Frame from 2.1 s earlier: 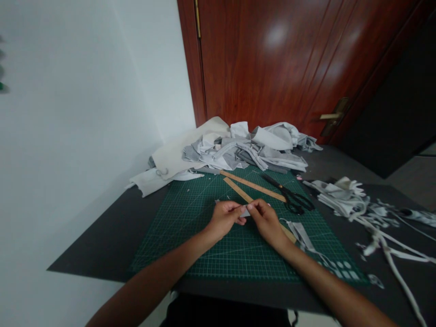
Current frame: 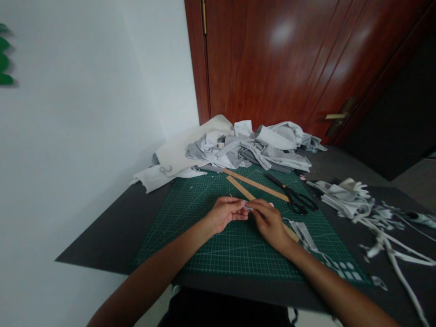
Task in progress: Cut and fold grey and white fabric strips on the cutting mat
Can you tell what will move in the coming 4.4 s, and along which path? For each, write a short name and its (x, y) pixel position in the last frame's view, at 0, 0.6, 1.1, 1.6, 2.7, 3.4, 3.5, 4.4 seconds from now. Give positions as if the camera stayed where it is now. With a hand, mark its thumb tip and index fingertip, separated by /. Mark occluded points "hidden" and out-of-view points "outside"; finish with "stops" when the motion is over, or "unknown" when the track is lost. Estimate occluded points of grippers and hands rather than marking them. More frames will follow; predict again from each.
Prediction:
right hand: (253, 209)/(242, 206) (250, 206)/(247, 200) (248, 208)/(246, 208) (249, 206)/(247, 205) (250, 205)/(249, 208) stops

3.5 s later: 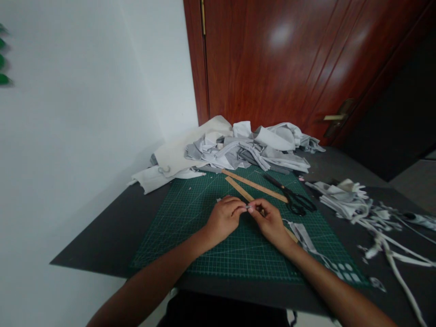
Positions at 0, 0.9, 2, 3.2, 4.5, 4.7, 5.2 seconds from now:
right hand: (249, 207)/(249, 208) (251, 207)/(250, 209) (249, 208)/(248, 202) (248, 216)/(240, 211) (250, 211)/(247, 214) (250, 208)/(249, 211) (249, 208)/(249, 210)

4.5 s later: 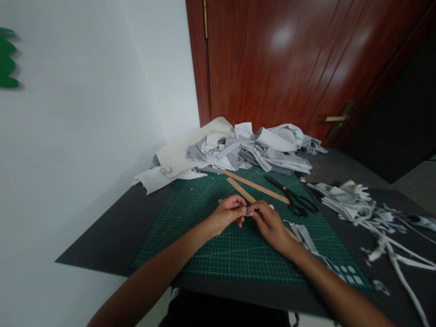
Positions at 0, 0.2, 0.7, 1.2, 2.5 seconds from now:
left hand: (250, 208)/(245, 206) (253, 214)/(249, 204) (250, 210)/(250, 211) (253, 211)/(251, 213) (249, 211)/(247, 213)

